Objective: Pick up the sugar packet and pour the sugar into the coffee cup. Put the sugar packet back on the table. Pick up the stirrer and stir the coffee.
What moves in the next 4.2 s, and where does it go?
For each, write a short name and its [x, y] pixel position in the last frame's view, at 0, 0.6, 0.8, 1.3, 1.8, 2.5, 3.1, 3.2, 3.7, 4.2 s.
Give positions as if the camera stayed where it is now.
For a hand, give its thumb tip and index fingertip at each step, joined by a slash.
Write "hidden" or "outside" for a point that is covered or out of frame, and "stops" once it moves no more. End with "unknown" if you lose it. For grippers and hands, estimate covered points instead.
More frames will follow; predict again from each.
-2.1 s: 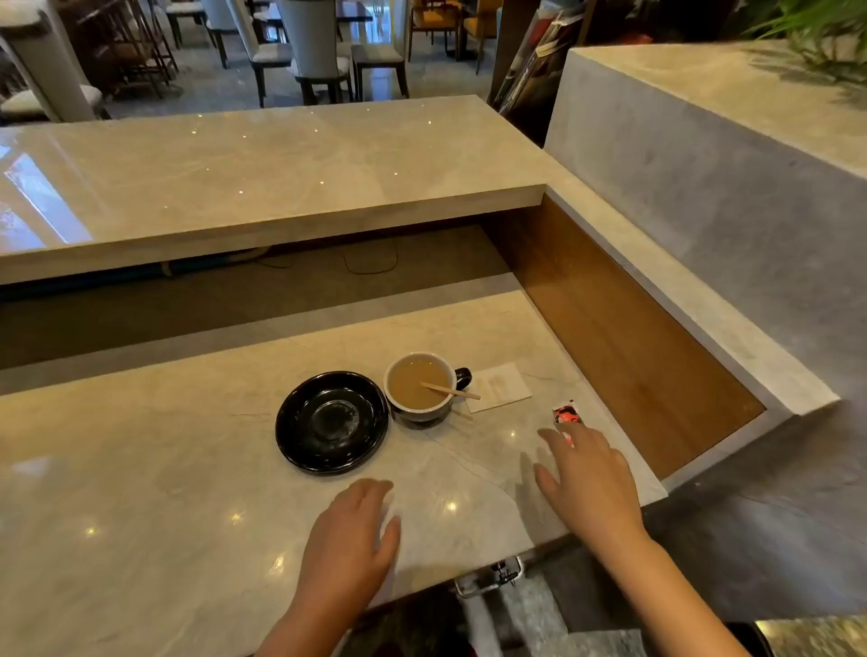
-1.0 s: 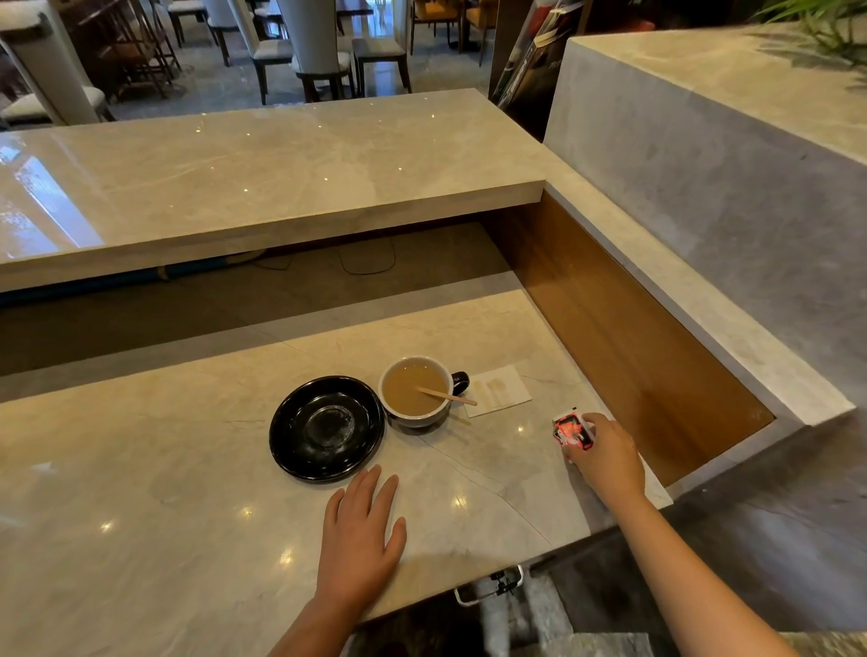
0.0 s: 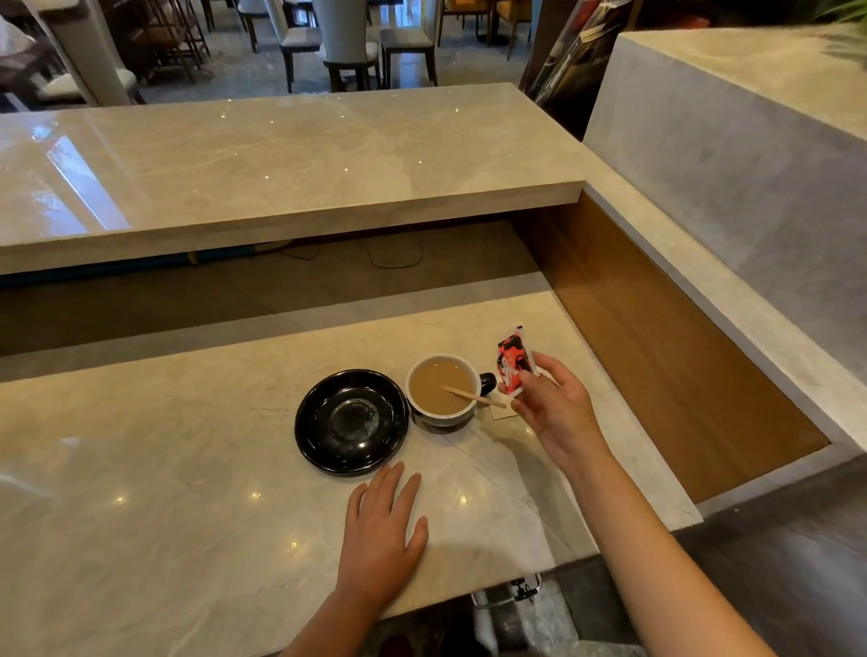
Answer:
red and black sugar packet: [515, 363] [468, 366] [468, 363] [490, 344] [583, 395] [602, 443] stops
wooden stirrer: [473, 397] [473, 397] [473, 397] [473, 397] [473, 397] [473, 397] [473, 397] [473, 397] [468, 398] [452, 376]
right hand: [516, 373]/[520, 353] [480, 369]/[469, 350] [480, 364]/[471, 349] [501, 355]/[500, 349] [599, 410]/[593, 402] [621, 443]/[618, 434] [573, 464]/[577, 433] [548, 452]/[554, 415] [489, 405]/[486, 409] [462, 366]/[454, 360]

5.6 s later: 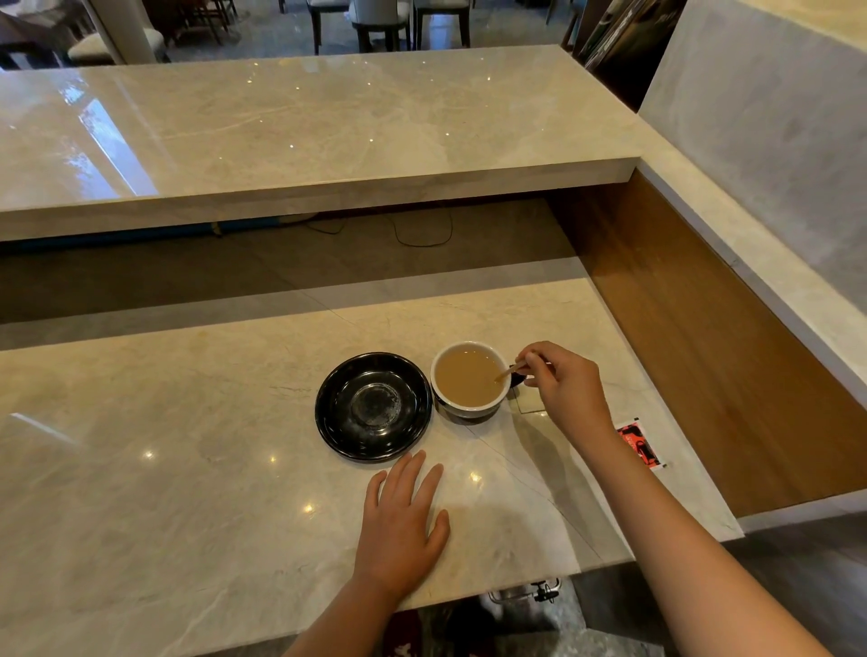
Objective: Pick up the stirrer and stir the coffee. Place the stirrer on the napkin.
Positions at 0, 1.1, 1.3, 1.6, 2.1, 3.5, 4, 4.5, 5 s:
wooden stirrer: [515, 368] [509, 368] [508, 375] [484, 368] [514, 372] [527, 385] [550, 389] [591, 382] [558, 408]
right hand: [532, 357]/[518, 362] [523, 354]/[511, 362] [517, 360]/[504, 371] [511, 353]/[493, 357] [531, 357]/[517, 366] [547, 374]/[528, 376] [609, 387]/[589, 382] [620, 388]/[611, 373] [580, 448]/[570, 424]

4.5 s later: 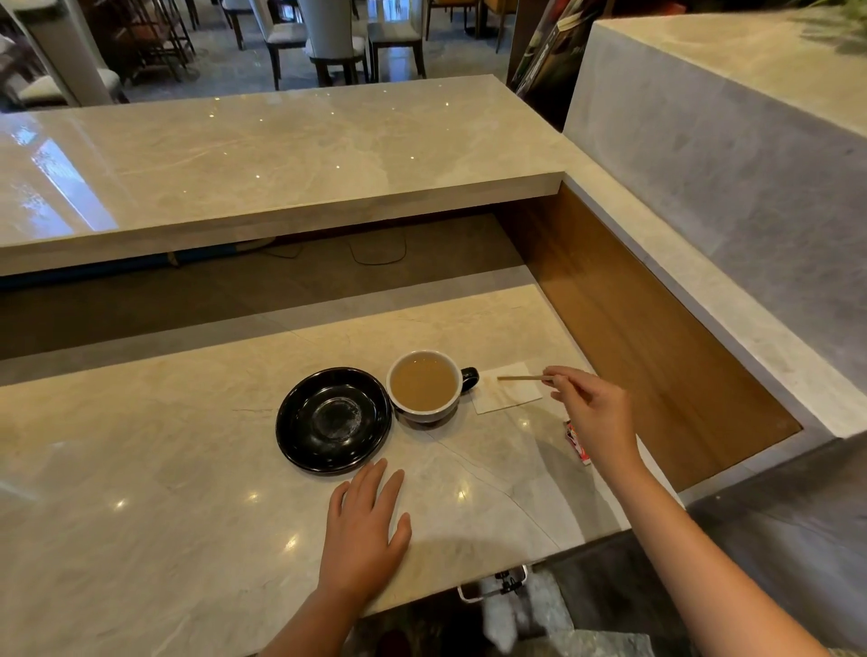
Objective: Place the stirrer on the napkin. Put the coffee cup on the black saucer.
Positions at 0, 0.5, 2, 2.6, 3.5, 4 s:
wooden stirrer: [534, 378] [509, 406] hidden hidden [491, 406] [491, 406]
black coffee cup with white rim: [424, 386] [424, 386] [423, 387] [423, 387] [329, 400] [321, 404]
right hand: [557, 380]/[549, 368] [530, 441]/[518, 419] [411, 421]/[402, 343] [409, 423]/[400, 354] [317, 439]/[303, 367] [309, 438]/[297, 369]

